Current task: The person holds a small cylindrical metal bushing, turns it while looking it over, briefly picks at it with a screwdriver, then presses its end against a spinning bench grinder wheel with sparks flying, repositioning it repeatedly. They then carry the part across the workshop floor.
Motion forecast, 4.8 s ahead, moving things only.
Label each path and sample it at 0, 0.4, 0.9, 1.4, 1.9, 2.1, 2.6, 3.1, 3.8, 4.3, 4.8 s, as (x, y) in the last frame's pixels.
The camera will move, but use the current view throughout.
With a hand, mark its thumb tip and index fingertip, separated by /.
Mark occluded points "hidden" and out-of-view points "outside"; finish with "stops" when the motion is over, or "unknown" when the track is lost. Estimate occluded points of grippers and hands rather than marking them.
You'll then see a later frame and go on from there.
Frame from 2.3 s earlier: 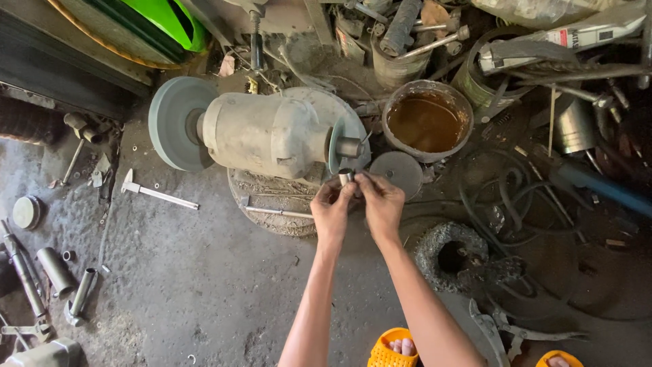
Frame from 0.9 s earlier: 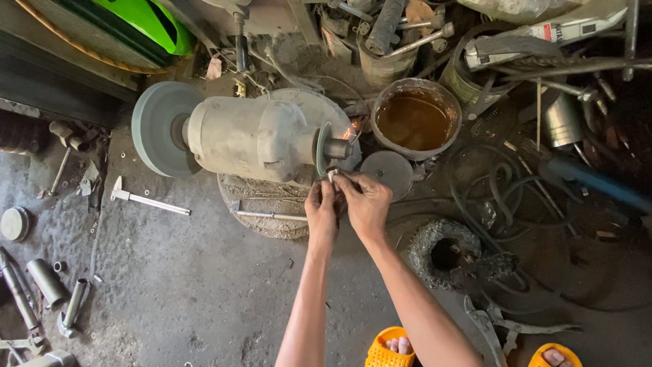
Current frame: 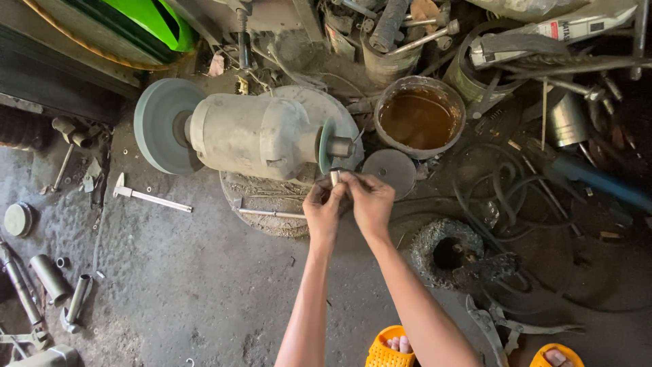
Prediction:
left hand: (338, 185)/(338, 180) (336, 185)/(335, 182) (341, 186)/(338, 181) (331, 185)/(334, 183) (341, 185)/(335, 182) (334, 185)/(334, 181) (352, 194)/(350, 184) (345, 188)/(335, 183) (340, 186)/(340, 180) (338, 186)/(339, 181) (348, 187)/(341, 183)
right hand: (346, 178)/(346, 173) (346, 178)/(341, 177) (348, 181)/(346, 175) (342, 180)/(340, 174) (348, 181)/(343, 179) (342, 180)/(341, 175) (358, 184)/(355, 184) (352, 177)/(344, 181) (347, 180)/(346, 174) (348, 181)/(344, 176) (353, 182)/(348, 180)

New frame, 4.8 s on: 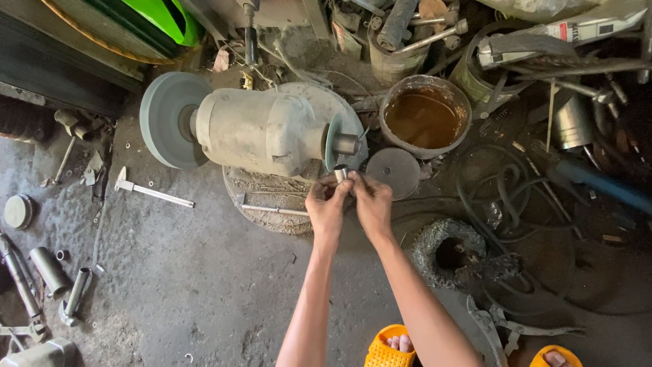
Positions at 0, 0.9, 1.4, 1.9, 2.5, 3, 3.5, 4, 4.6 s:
small cylindrical metal bushing: (341, 173) (341, 176) (343, 181) (345, 191) (343, 180) (343, 180) (343, 184) (369, 179) outside
left hand: (348, 183)/(341, 178) (346, 184)/(339, 181) (338, 191)/(343, 182) (340, 201)/(336, 189) (336, 189)/(335, 182) (335, 188)/(333, 182) (335, 190)/(334, 183) (372, 209)/(362, 188) outside
right hand: (353, 177)/(349, 176) (353, 178)/(348, 176) (347, 191)/(350, 182) (342, 202)/(343, 184) (342, 190)/(346, 178) (342, 190)/(345, 177) (342, 191)/(347, 179) (367, 190)/(374, 168) outside

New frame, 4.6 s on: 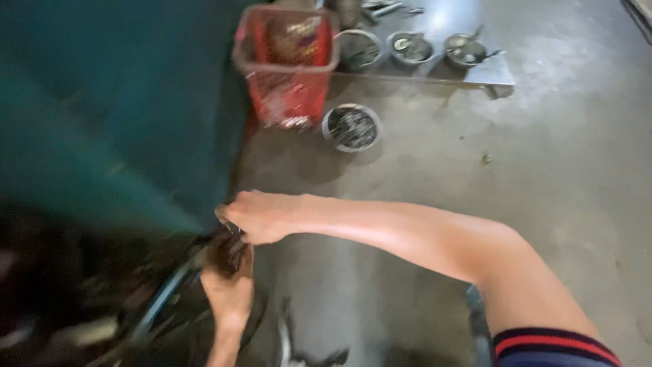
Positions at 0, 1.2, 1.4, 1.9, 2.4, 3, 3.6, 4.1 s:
small cylindrical metal bushing: (230, 226) (480, 16) outside outside hidden hidden hidden hidden
small cylindrical metal bushing: hidden (441, 22) (441, 22) (418, 40) (379, 72) (168, 265) outside outside
left hand: (243, 248)/(227, 234) (422, 66)/(420, 65) (417, 56)/(415, 56) (365, 95)/(362, 94) (353, 104)/(347, 97) (184, 333)/(181, 308) outside outside
right hand: (245, 239)/(230, 223) (502, 15)/(508, 14) (465, 4)/(470, 2) (419, 14)/(421, 11) (390, 73)/(376, 56) (165, 279)/(153, 261) outside outside

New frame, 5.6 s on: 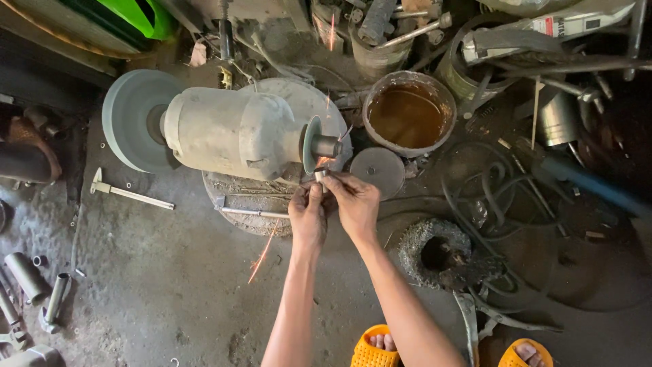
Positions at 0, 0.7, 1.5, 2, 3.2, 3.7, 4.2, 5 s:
small cylindrical metal bushing: (321, 175) (323, 176) (322, 174) (326, 175) (324, 173) (335, 181) (329, 178) (332, 175)
left hand: (316, 186)/(321, 182) (322, 186)/(322, 182) (324, 184)/(320, 181) (331, 186)/(325, 179) (325, 185)/(322, 180) (337, 191)/(336, 181) (336, 185)/(323, 182) (338, 186)/(330, 180)
right hand: (328, 181)/(327, 175) (332, 179)/(328, 176) (334, 180)/(331, 175) (337, 179)/(336, 174) (335, 181)/(332, 177) (346, 185)/(345, 176) (340, 179)/(333, 179) (343, 178)/(341, 174)

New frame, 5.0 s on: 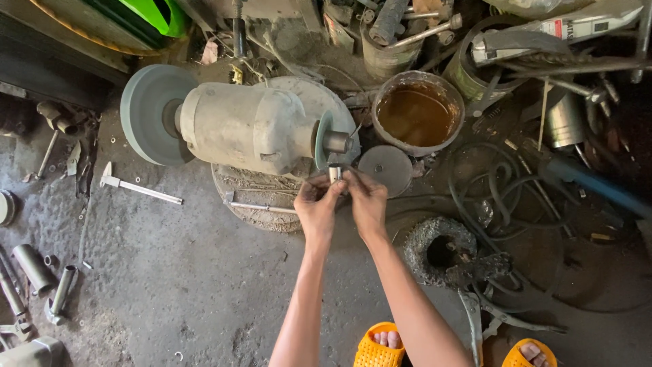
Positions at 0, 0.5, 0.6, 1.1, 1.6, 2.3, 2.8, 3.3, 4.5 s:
small cylindrical metal bushing: (335, 173) (330, 173) (331, 176) (331, 172) (331, 172) (331, 171) (331, 171) (335, 170) (338, 189)
left hand: (341, 184)/(333, 178) (326, 183)/(330, 178) (327, 182)/(330, 177) (334, 181)/(329, 178) (337, 181)/(332, 176) (332, 180)/(333, 177) (332, 181)/(329, 177) (340, 181)/(334, 175) (330, 196)/(324, 176)
right hand: (346, 176)/(344, 172) (338, 177)/(336, 172) (338, 178)/(338, 172) (343, 177)/(339, 171) (343, 178)/(342, 171) (340, 176)/(339, 169) (342, 175)/(338, 172) (348, 175)/(345, 169) (340, 200)/(339, 177)

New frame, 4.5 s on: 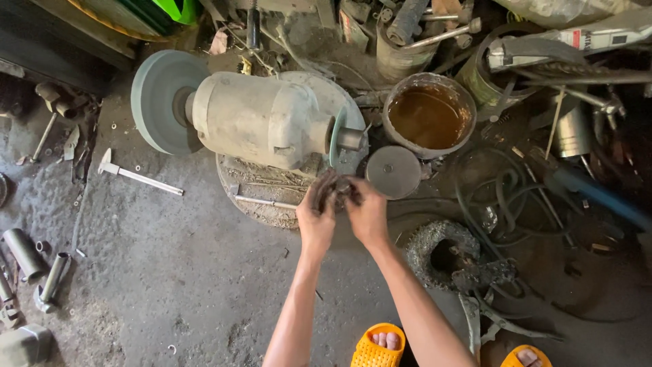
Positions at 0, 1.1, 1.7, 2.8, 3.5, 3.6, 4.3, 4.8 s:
small cylindrical metal bushing: (342, 188) (340, 173) (338, 174) (363, 182) outside outside hidden hidden
left hand: (335, 195)/(329, 174) (333, 182)/(332, 176) (331, 182)/(330, 177) (263, 191)/(258, 193) outside outside unknown
right hand: (343, 199)/(344, 176) (339, 183)/(343, 169) (338, 183)/(341, 170) (359, 190)/(367, 176) outside unknown

